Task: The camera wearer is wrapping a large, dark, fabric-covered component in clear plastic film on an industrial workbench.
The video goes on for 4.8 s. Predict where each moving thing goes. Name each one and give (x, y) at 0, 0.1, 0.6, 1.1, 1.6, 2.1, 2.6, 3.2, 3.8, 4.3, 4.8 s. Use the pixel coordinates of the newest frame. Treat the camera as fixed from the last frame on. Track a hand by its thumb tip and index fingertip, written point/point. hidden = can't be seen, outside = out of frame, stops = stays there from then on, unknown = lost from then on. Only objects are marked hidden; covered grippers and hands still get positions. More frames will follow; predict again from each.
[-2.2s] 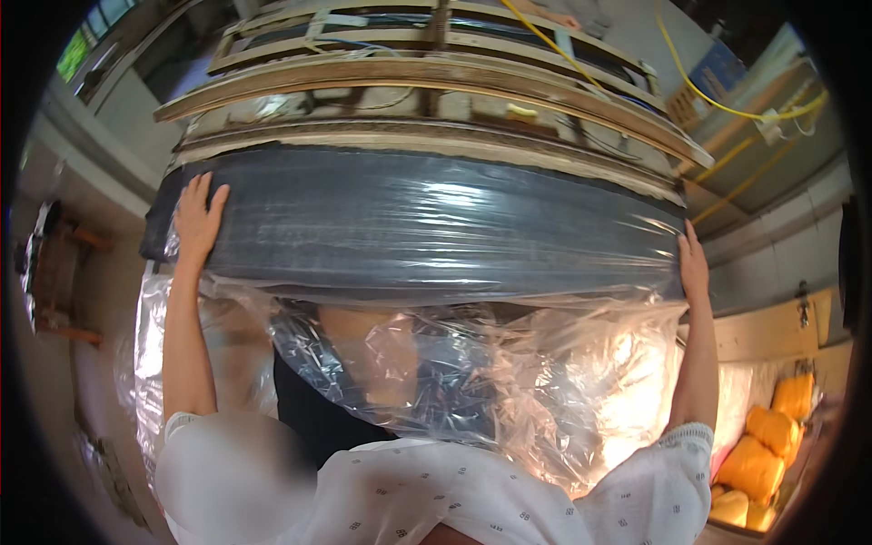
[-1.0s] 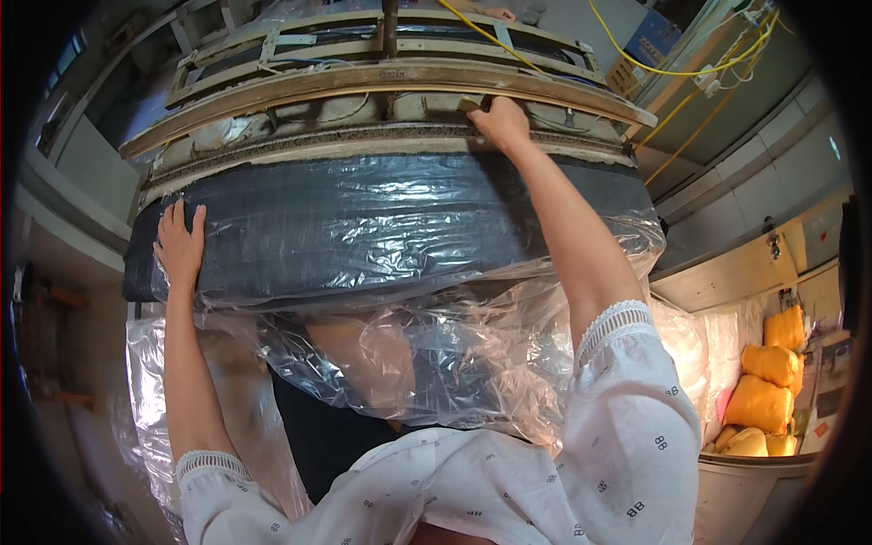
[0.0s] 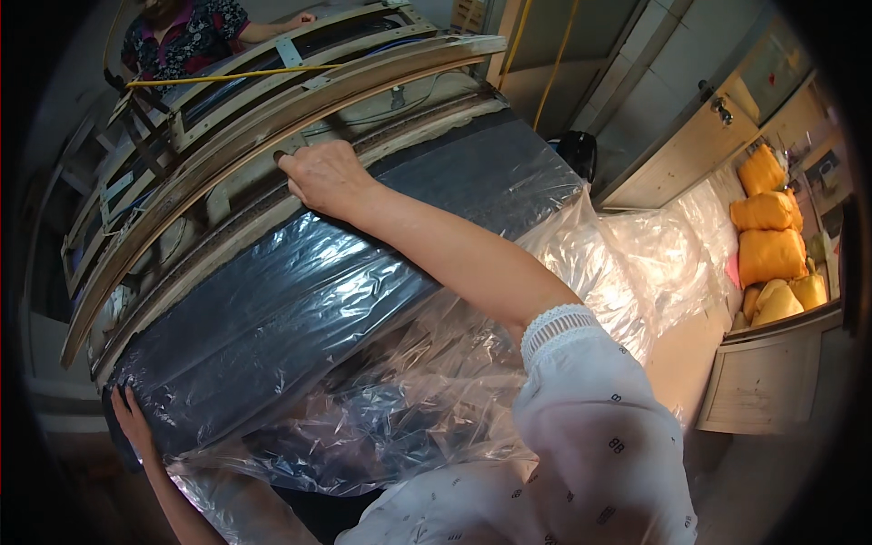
small yellow block: (282, 158) (326, 127) (300, 147) (271, 172) (140, 276) (87, 345) (302, 153) (461, 83) (276, 152) stops
clear plastic film sheet: (381, 327) (384, 336) (383, 349) (368, 335) (338, 335) (337, 357) (371, 335) (369, 320) (365, 325) (329, 316) (314, 292)
left hand: (125, 393)/(114, 387) (123, 399)/(112, 392) (125, 409)/(113, 404) (133, 387)/(117, 382) (128, 384)/(114, 386) (130, 386)/(114, 386) (129, 380)/(116, 378) (124, 379)/(113, 378) (127, 376)/(115, 375) (129, 365)/(114, 370) (196, 486)/(196, 488)
right hand: (297, 175)/(300, 168) (339, 148)/(342, 144) (465, 94)/(472, 85) (272, 185)/(271, 169) (113, 334)/(108, 327) (99, 361)/(92, 353) (306, 170)/(305, 158) (462, 88)/(469, 78) (295, 153)/(310, 143) (426, 194)/(431, 155) (431, 175)/(438, 139)

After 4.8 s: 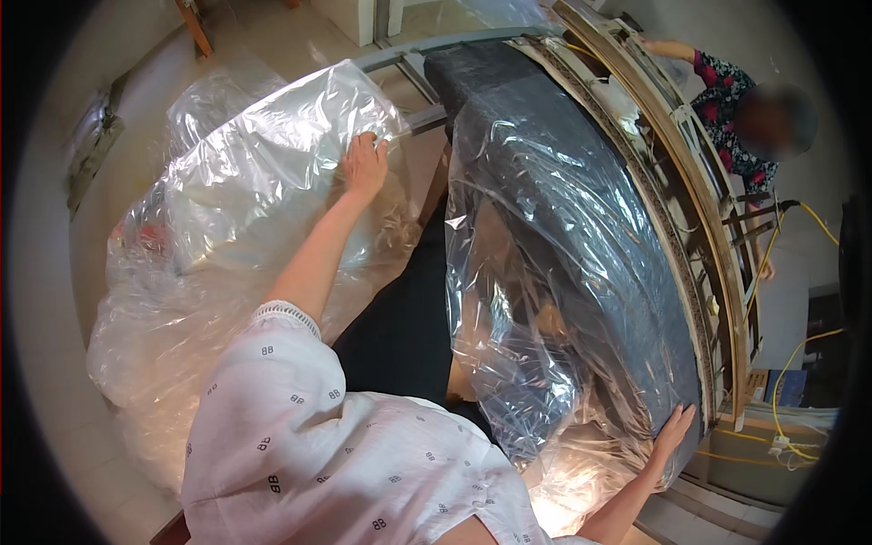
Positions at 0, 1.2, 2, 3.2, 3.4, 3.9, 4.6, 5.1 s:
clear plastic film sheet: (552, 279) (584, 291) (584, 291) (584, 291) (584, 291) (584, 291) hidden hidden
clear plastic film sheet: (293, 157) (324, 204) (541, 415) (618, 364) (568, 345) (554, 340) (575, 303) (595, 345)
left hand: (383, 143)/(375, 140) (419, 340)/(421, 301) (567, 329)/(571, 323) (597, 186)/(619, 153) (565, 230)/(576, 182) (543, 104)/(528, 83) (519, 80)/(505, 72) (517, 72)/(507, 64)
right hand: (681, 406)/(695, 403) (499, 386)/(502, 357) outside (677, 476)/(674, 470) (677, 485)/(669, 486) (681, 472)/(678, 469) (676, 472)/(673, 481) (649, 482)/(648, 480)

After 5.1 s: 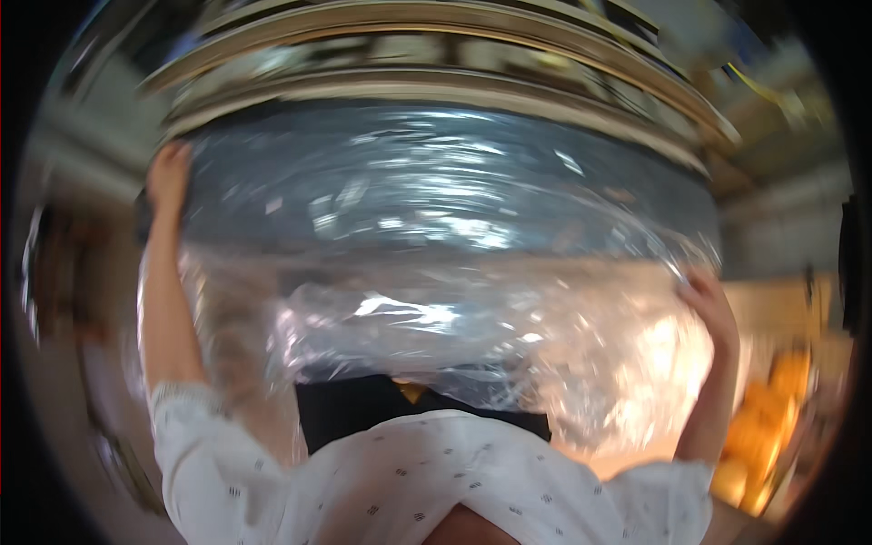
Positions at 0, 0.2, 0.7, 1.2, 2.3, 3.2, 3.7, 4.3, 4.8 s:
clear plastic film sheet: (436, 266) (489, 280) (517, 277) (503, 286) (485, 239) (484, 228) (475, 222) (612, 315) (537, 354)
left hand: (185, 148)/(180, 148) (142, 172)/(138, 173) (130, 177)/(125, 181) (98, 208)/(97, 209) (137, 163)/(137, 166) (144, 134)/(145, 141) (115, 147)/(120, 146) (601, 197)/(613, 138) (119, 308)/(117, 290)
right hand: (681, 292)/(679, 289) (684, 309)/(687, 306) (718, 239)/(715, 228) (680, 220)/(680, 216) (692, 158)/(689, 157) (699, 151)/(703, 161) (680, 155)/(683, 157) (737, 253)/(731, 263) (645, 282)/(646, 277)

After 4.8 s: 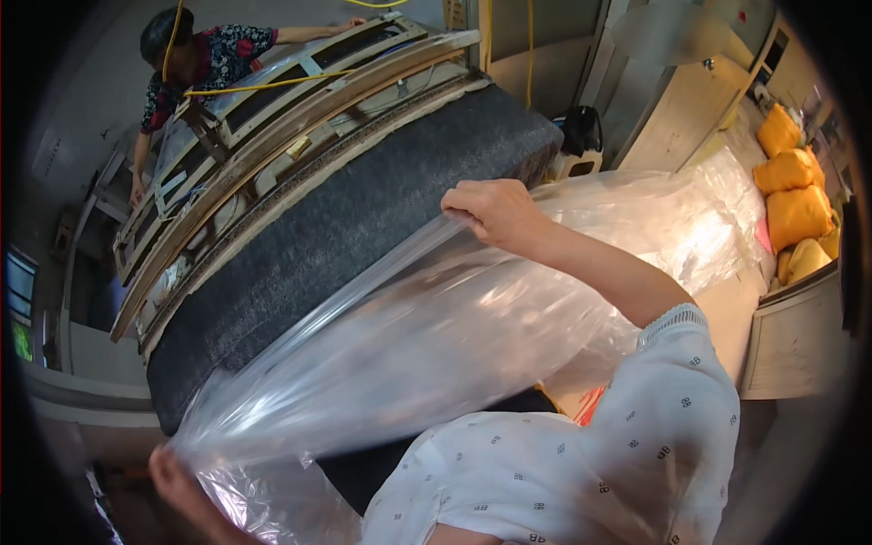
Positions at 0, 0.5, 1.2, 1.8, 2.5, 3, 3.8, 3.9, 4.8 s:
clear plastic film sheet: (409, 341) (388, 422) (412, 296) (320, 358) (276, 398) (347, 340) (374, 296) (375, 295) (329, 306)
left hand: (165, 453)/(161, 446) (153, 411)/(153, 410) (165, 399)/(167, 402) (171, 348)/(170, 351) (167, 346)/(167, 349) (166, 345)/(164, 346) (159, 388)/(158, 389) (157, 389)/(155, 389) (145, 451)/(143, 445)
right hand: (463, 218)/(458, 215) (676, 293)/(676, 284) (506, 119)/(506, 107) (468, 77)/(468, 69) (385, 404)/(394, 405) (636, 83)/(627, 70) (465, 127)/(472, 115) (457, 121)/(462, 118) (443, 65)/(442, 68)

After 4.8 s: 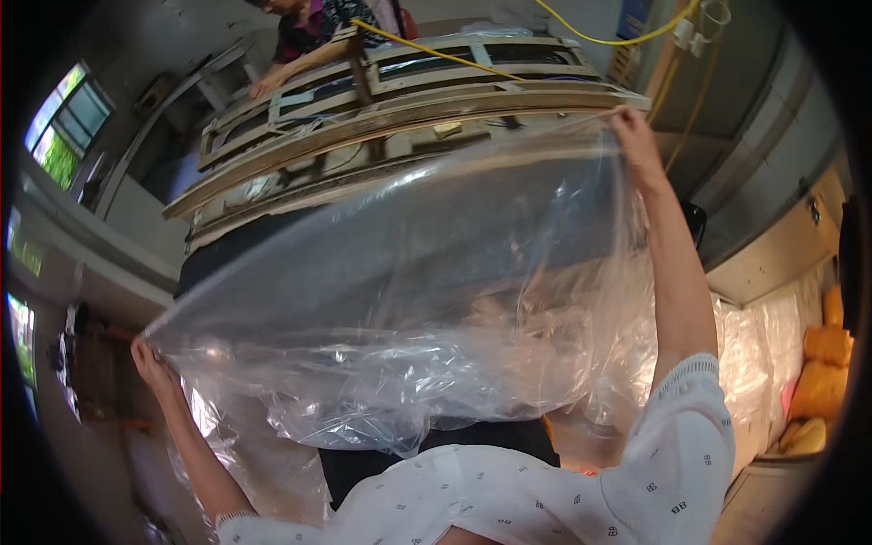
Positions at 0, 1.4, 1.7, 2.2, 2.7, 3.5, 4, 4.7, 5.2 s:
clear plastic film sheet: (416, 300) (436, 278) (440, 287) (452, 357) (372, 379) (433, 358) (480, 295) (379, 319) (376, 333)
left hand: (139, 342)/(140, 335) (173, 241)/(176, 245) (137, 266)/(140, 266) (476, 256)/(462, 215) (189, 382)/(191, 384) (211, 274)/(210, 281) (197, 274)/(197, 280) (224, 246)/(220, 250) (229, 233)/(228, 235)
right hand: (611, 112)/(608, 113) (612, 120)/(617, 131) (592, 169)/(601, 182) (550, 239)/(563, 244) (521, 364)/(521, 360) (755, 257)/(754, 266) (637, 193)/(644, 178) (628, 137)/(630, 130) (244, 250)/(263, 228)

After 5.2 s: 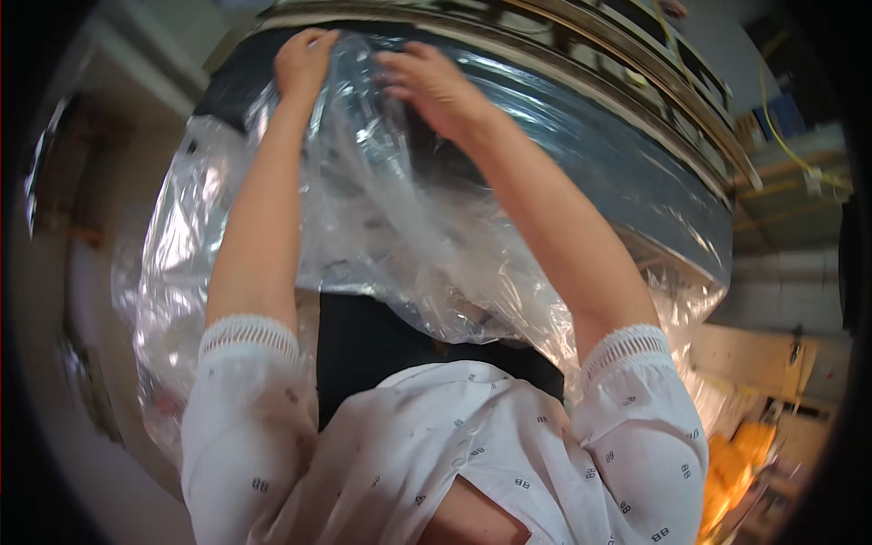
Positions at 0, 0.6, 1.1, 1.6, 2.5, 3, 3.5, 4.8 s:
clear plastic film sheet: (450, 218) (586, 255) (562, 253) (561, 243) (576, 218) (535, 197) (538, 195) (499, 246)
left hand: (334, 33)/(326, 36) (310, 43)/(301, 44) (264, 69)/(259, 71) (218, 83)/(218, 84) (154, 87)/(162, 81) (260, 21)/(258, 22) (238, 30)/(238, 32) (131, 181)/(125, 178)
right hand: (384, 55)/(398, 46) (798, 377)/(797, 367) (696, 298)/(694, 296) (691, 220)/(698, 211) (739, 183)/(739, 178) (708, 172)/(708, 174) (716, 176)/(720, 186) (665, 229)/(664, 219)

